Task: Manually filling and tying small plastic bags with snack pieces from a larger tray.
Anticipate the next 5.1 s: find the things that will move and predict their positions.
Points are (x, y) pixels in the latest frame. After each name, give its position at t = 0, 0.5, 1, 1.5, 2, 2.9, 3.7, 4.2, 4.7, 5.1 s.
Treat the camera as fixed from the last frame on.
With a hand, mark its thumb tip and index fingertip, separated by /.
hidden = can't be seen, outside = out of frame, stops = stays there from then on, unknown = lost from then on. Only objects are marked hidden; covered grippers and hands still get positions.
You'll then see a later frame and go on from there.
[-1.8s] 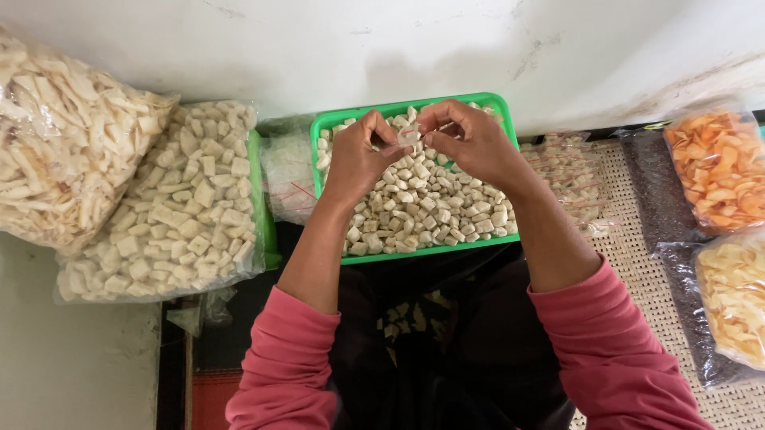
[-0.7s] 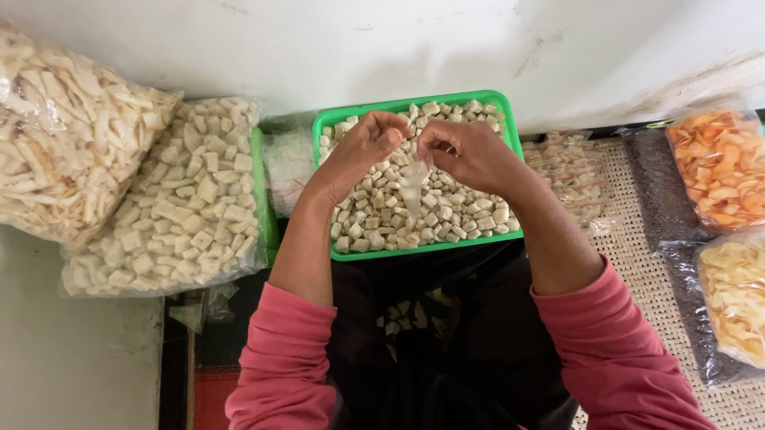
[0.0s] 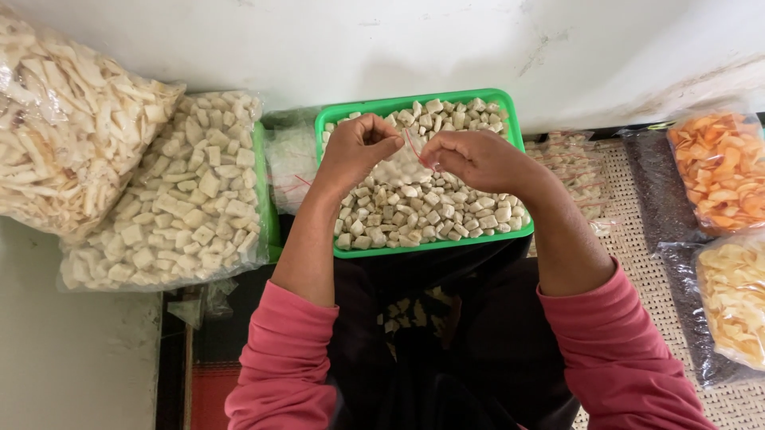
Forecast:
small clear zip bag with red stripe: (404, 165) (415, 165) (430, 171) (383, 123) (387, 127) (403, 139) (405, 147) (413, 148) (409, 155) (408, 159)
left hand: (398, 145)/(395, 139) (406, 144)/(411, 118) (413, 166)/(414, 164) (365, 126)/(366, 130) (369, 130)/(370, 134) (387, 141)/(389, 144) (387, 148)/(387, 147) (385, 157)/(393, 152) (389, 158)/(397, 153) (399, 150)/(403, 154)
right hand: (436, 158)/(426, 163) (443, 158)/(443, 154) (444, 151)/(447, 151) (435, 223)/(401, 194) (433, 167)/(424, 169) (454, 165)/(451, 150) (448, 161)/(441, 153) (432, 128)/(424, 123) (418, 142)/(421, 143) (439, 150)/(418, 158)

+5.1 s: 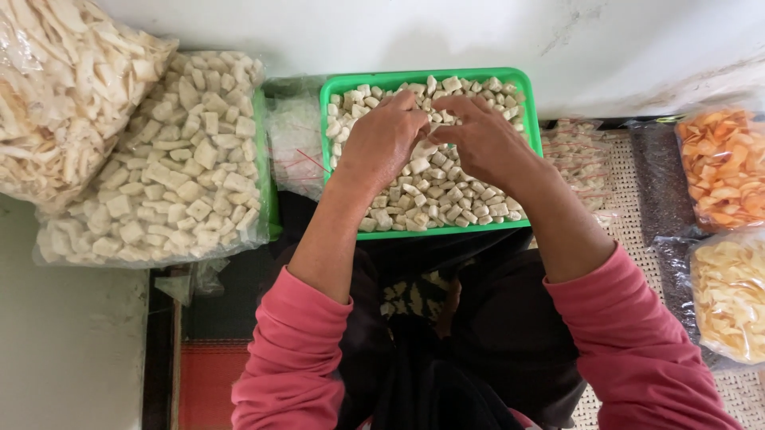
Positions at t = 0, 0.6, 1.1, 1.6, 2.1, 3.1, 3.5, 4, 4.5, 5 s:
small clear zip bag with red stripe: (424, 139) (406, 117) (408, 123) (432, 133) (436, 139) (423, 124) (421, 125) (425, 141) (428, 139) (429, 135)
left hand: (416, 129)/(420, 134) (394, 118)/(394, 117) (395, 121)/(393, 122) (411, 132)/(411, 130) (418, 140)/(416, 137) (407, 126)/(401, 123) (405, 124)/(400, 124) (417, 131)/(412, 133) stops
right hand: (459, 131)/(436, 139) (426, 170)/(417, 160) (441, 155)/(435, 145) (461, 108)/(457, 100) (462, 111)/(444, 112) (452, 160)/(444, 150) (453, 136)/(450, 123) (441, 115)/(449, 115) (445, 140)/(442, 121) (471, 122)/(457, 97)

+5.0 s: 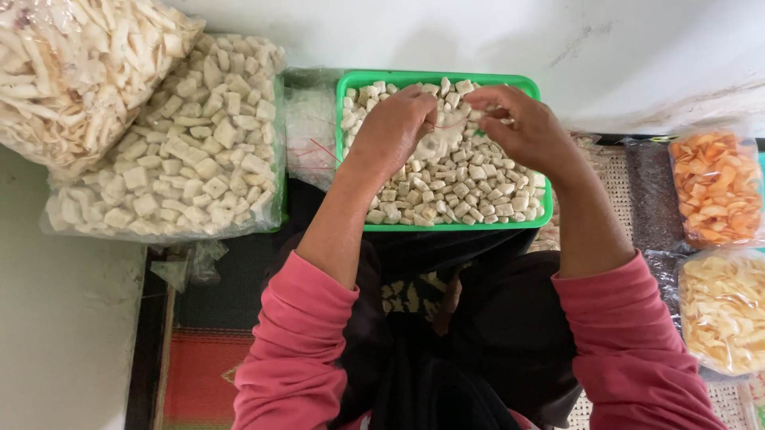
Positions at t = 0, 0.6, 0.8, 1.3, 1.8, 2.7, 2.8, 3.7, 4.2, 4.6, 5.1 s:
small clear zip bag with red stripe: (441, 134) (438, 134) (440, 135) (437, 150) (439, 135) (425, 130) (426, 131) (433, 153) (441, 148) (441, 145) (435, 133)
left hand: (430, 129)/(425, 129) (428, 126)/(421, 126) (428, 133)/(423, 130) (429, 138)/(428, 143) (419, 127)/(419, 131) (415, 120)/(408, 125) (415, 124)/(409, 126) (437, 138)/(435, 137) (437, 136)/(429, 133) (433, 135)/(427, 133) (425, 124)/(422, 121)
right hand: (482, 123)/(470, 99) (476, 175)/(474, 159) (481, 126)/(483, 112) (460, 132)/(458, 124) (487, 105)/(467, 104) (454, 154)/(446, 148) (461, 129)/(453, 125) (458, 135)/(456, 127) (493, 127)/(462, 133) (481, 134)/(443, 132) (466, 161)/(462, 148)

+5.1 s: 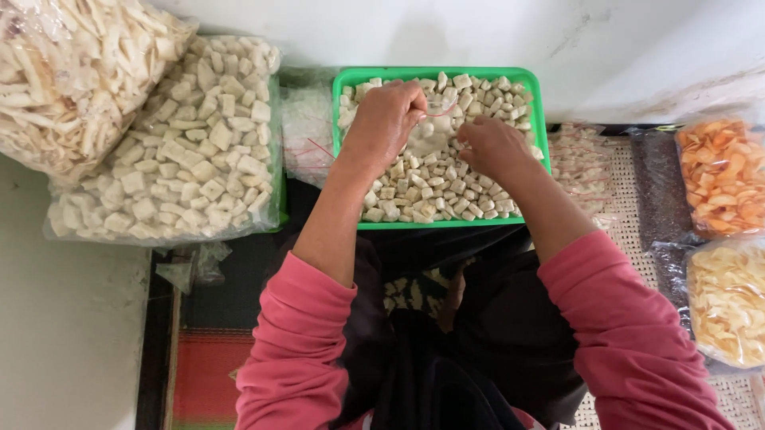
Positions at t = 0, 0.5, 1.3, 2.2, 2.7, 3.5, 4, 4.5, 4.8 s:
small clear zip bag with red stripe: (433, 128) (443, 117) (419, 123) (435, 137) (435, 137) (426, 125) (429, 131) (429, 146) (434, 136)
left hand: (422, 118)/(419, 116) (418, 113)/(417, 112) (407, 115)/(405, 120) (423, 129)/(424, 130) (427, 129)/(425, 130) (415, 118)/(413, 118) (418, 121)/(418, 123) (430, 131)/(429, 131) (428, 123)/(425, 124)
right hand: (466, 156)/(462, 143) (460, 158)/(458, 161) (449, 151)/(454, 137) (455, 118)/(457, 116) (450, 111)/(442, 112) (457, 154)/(451, 143) (474, 102)/(475, 92) (447, 123)/(455, 120) (461, 126)/(458, 114)

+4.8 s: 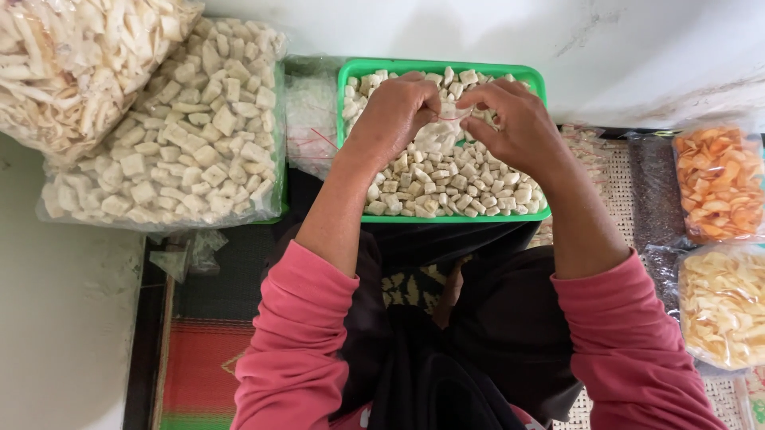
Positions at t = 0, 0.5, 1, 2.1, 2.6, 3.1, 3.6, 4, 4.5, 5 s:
pale square snack piece: hidden hidden hidden hidden hidden hidden hidden hidden (490, 100) (457, 116)
right hand: (467, 121)/(464, 109) (458, 128)/(445, 121) (497, 104)/(483, 105) (480, 141)/(473, 139) (454, 117)/(462, 111) (464, 118)/(447, 122) (493, 116)/(476, 119) (479, 161)/(476, 159) (489, 109)/(491, 100) (462, 120)/(456, 106)

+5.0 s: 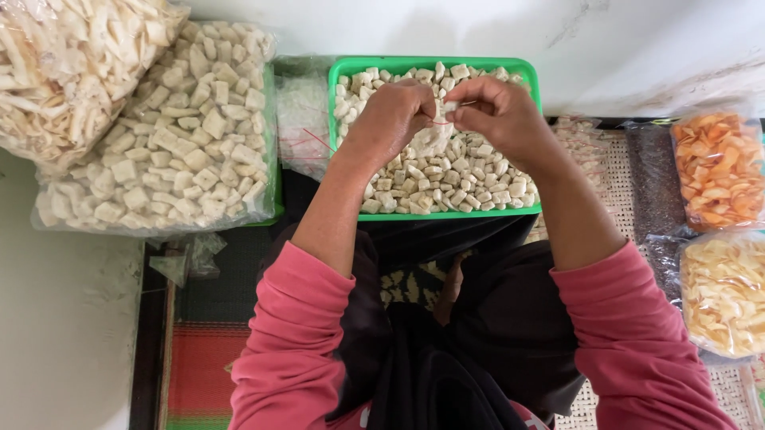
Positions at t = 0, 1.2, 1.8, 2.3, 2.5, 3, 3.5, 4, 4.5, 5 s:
left hand: (427, 125)/(425, 120) (424, 114)/(420, 111) (418, 114)/(414, 112) (422, 121)/(422, 120) (422, 121)/(420, 122) (437, 129)/(426, 125) (434, 124)/(427, 120) (429, 121)/(430, 121) (454, 133)/(452, 69) (446, 136)/(449, 69)
right hand: (455, 116)/(449, 102) (493, 90)/(490, 96) (485, 144)/(488, 141) (455, 111)/(454, 103) (454, 115)/(458, 111) (448, 126)/(443, 124) (452, 125)/(451, 121) (453, 136)/(447, 131) (454, 128)/(446, 124) (443, 155)/(440, 121)

